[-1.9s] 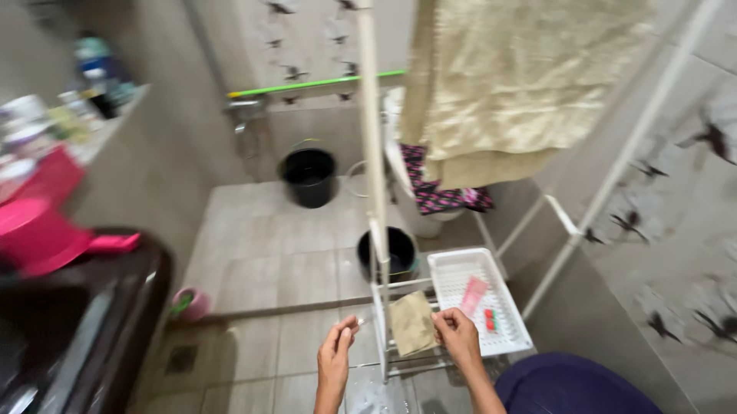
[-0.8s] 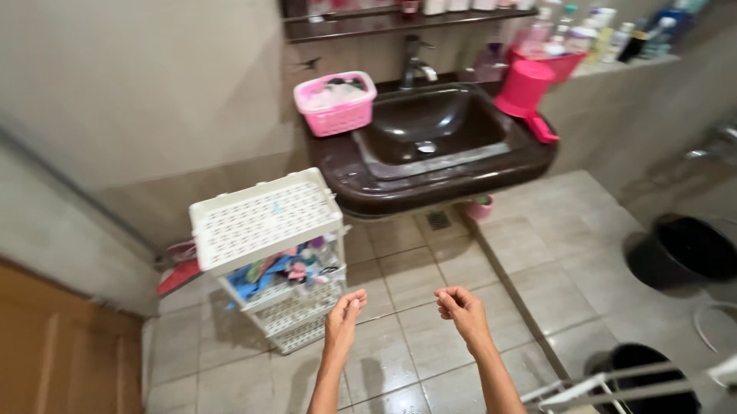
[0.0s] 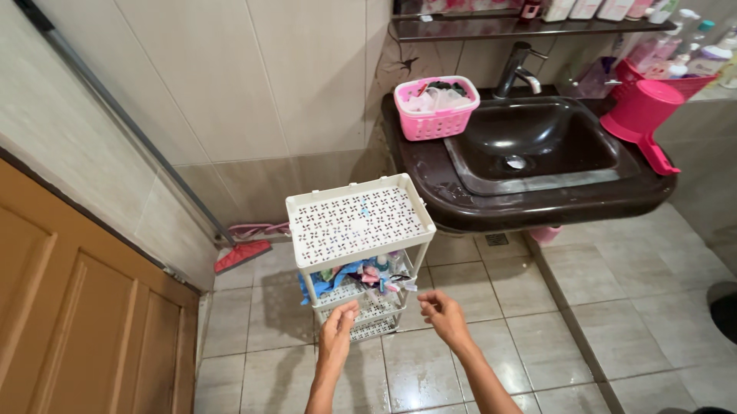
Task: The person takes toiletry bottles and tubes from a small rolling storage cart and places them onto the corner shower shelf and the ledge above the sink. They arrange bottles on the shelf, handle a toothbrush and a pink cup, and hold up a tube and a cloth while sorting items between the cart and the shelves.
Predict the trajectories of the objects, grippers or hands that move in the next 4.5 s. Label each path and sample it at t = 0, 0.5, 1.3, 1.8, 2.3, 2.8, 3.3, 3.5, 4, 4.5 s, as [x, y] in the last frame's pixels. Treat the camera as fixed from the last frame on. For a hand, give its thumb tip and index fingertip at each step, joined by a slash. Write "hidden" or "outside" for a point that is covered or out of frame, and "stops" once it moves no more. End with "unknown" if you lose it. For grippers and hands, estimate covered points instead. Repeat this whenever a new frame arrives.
clear bottle with purple cap: hidden hidden hidden [429, 302] [444, 298] [449, 295] [460, 275] [471, 262] [512, 246] [557, 252]
left hand: [351, 309]/[356, 301] [351, 327]/[349, 313] [362, 336]/[363, 322] [381, 330]/[378, 315] [403, 321]/[398, 299] [424, 309]/[416, 279] [446, 295]/[443, 260] [458, 286]/[454, 253] [499, 271]/[495, 240] [540, 279]/[534, 244]
right hand: [420, 300]/[417, 296] [410, 289]/[407, 266] [419, 289]/[419, 282] [435, 315]/[434, 295] [452, 309]/[455, 291] [462, 295]/[456, 273] [475, 274]/[468, 247] [491, 268]/[495, 233] [521, 270]/[536, 236] [561, 271]/[578, 242]

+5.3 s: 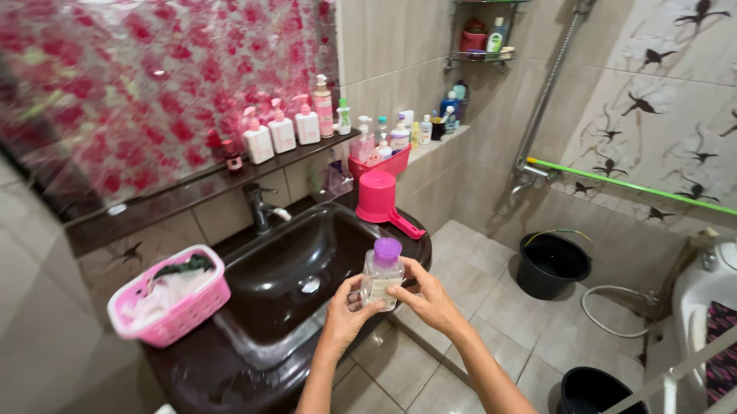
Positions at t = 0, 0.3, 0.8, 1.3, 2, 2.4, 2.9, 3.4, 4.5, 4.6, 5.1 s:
clear bottle with purple cap: [382, 274] [401, 252] [458, 223] [493, 195] [502, 181] [497, 165] [506, 146] [498, 122] [476, 61] [472, 63] [466, 73]
left hand: [382, 304]/[368, 276] [401, 287]/[389, 260] [450, 264]/[438, 237] [480, 243]/[467, 221] [485, 232]/[476, 213] [476, 213]/[468, 200] [481, 198]/[477, 189] [482, 178]/[466, 164] [422, 106]/[426, 106] [423, 104]/[427, 105] [429, 107]/[433, 109]
right hand: [388, 289]/[390, 260] [408, 270]/[413, 240] [458, 249]/[465, 224] [489, 228]/[494, 207] [497, 214]/[501, 197] [496, 201]/[499, 186] [500, 183]/[501, 166] [488, 160]/[493, 143] [453, 100]/[463, 81] [449, 100]/[462, 82] [446, 108]/[459, 87]

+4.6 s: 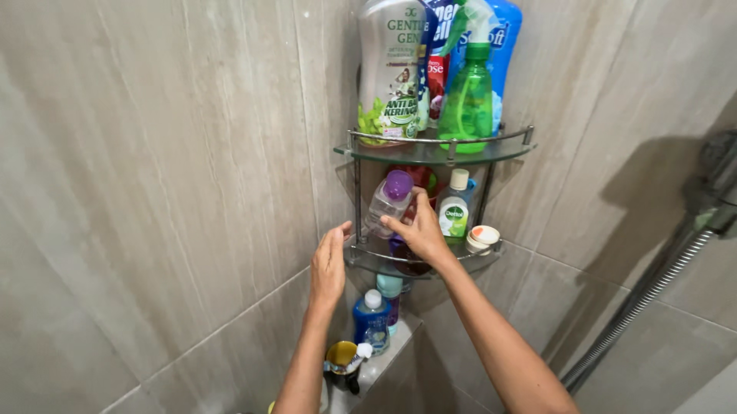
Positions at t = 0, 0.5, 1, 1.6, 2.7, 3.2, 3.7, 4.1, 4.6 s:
left hand: [336, 230]/[348, 224] [348, 230]/[360, 225] [353, 236]/[365, 232] [350, 239]/[362, 233] [388, 247]/[393, 260] [393, 249]/[401, 262] [381, 252]/[395, 257] [333, 284]/[357, 279] [280, 376]/[298, 352]
right hand: [381, 218]/[401, 187] [379, 224]/[400, 190] [383, 229]/[407, 186] [396, 221]/[420, 185] [431, 260]/[438, 241] [436, 253]/[440, 245] [454, 252]/[446, 246] [456, 287]/[447, 279] [411, 324]/[404, 321]

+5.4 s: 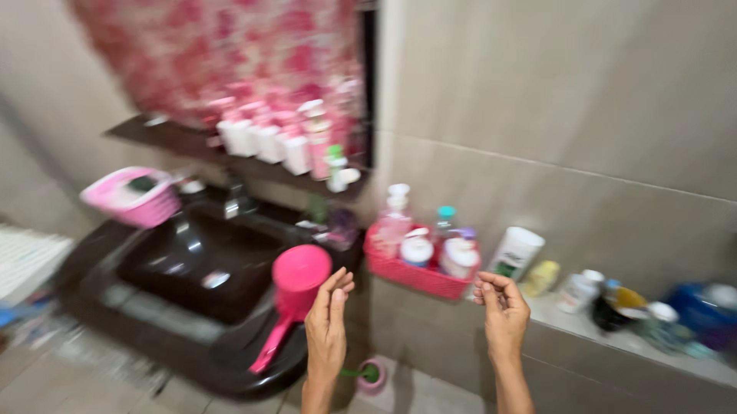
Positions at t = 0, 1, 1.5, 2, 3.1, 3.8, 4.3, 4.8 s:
left hand: [336, 291]/[342, 272] outside/[97, 411] outside outside outside outside outside [35, 354]/[52, 344]
right hand: [487, 282]/[483, 275] [292, 262]/[287, 272] [243, 289]/[235, 291] [212, 300]/[202, 300] [149, 334]/[141, 337] [128, 354]/[123, 351] [138, 352]/[136, 347] [157, 340]/[160, 337]

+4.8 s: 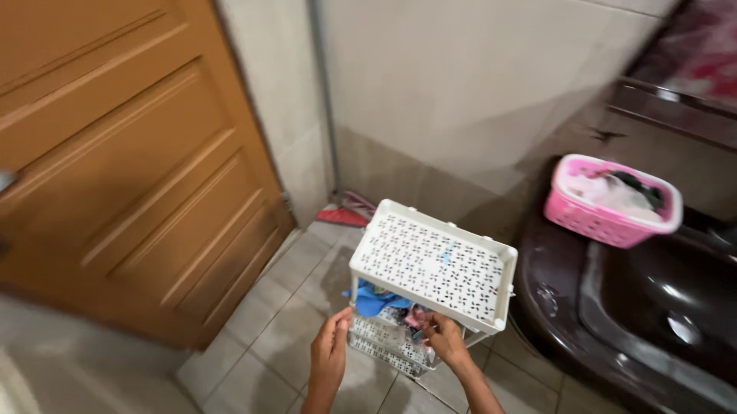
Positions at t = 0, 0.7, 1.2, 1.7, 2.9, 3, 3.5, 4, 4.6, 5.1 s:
purple and white tube: hidden hidden hidden hidden [526, 410] outside outside outside outside outside
left hand: [344, 321]/[349, 311] [390, 339]/[399, 333] [400, 339]/[406, 331] [395, 335]/[399, 325] [473, 363]/[483, 354] [482, 367]/[493, 357] outside outside outside outside
right hand: [422, 320]/[419, 316] [469, 387]/[468, 376] [480, 356]/[488, 354] [461, 334]/[470, 322] outside outside outside outside outside outside

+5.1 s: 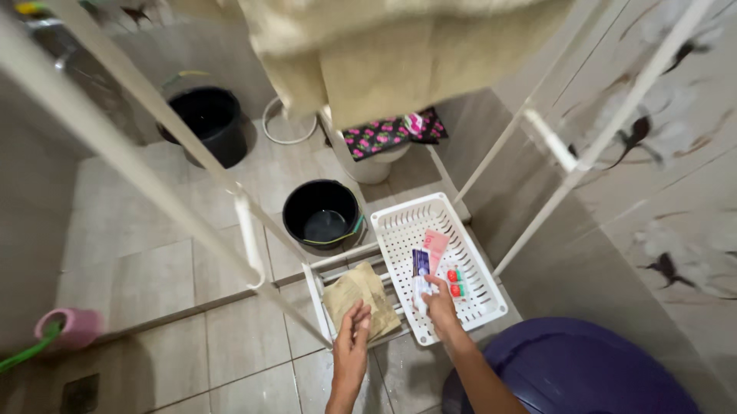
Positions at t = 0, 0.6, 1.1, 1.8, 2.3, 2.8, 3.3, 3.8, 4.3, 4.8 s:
purple and white tube: [421, 277] [405, 251] [401, 252] [401, 252] [401, 252] hidden hidden hidden hidden hidden
left hand: [366, 320]/[360, 301] [372, 308]/[368, 290] [375, 321]/[371, 302] [323, 350]/[321, 327] outside outside outside outside outside outside
right hand: [417, 286]/[421, 267] [398, 255]/[398, 245] [411, 277]/[407, 263] [404, 306]/[396, 325] outside outside outside outside outside outside

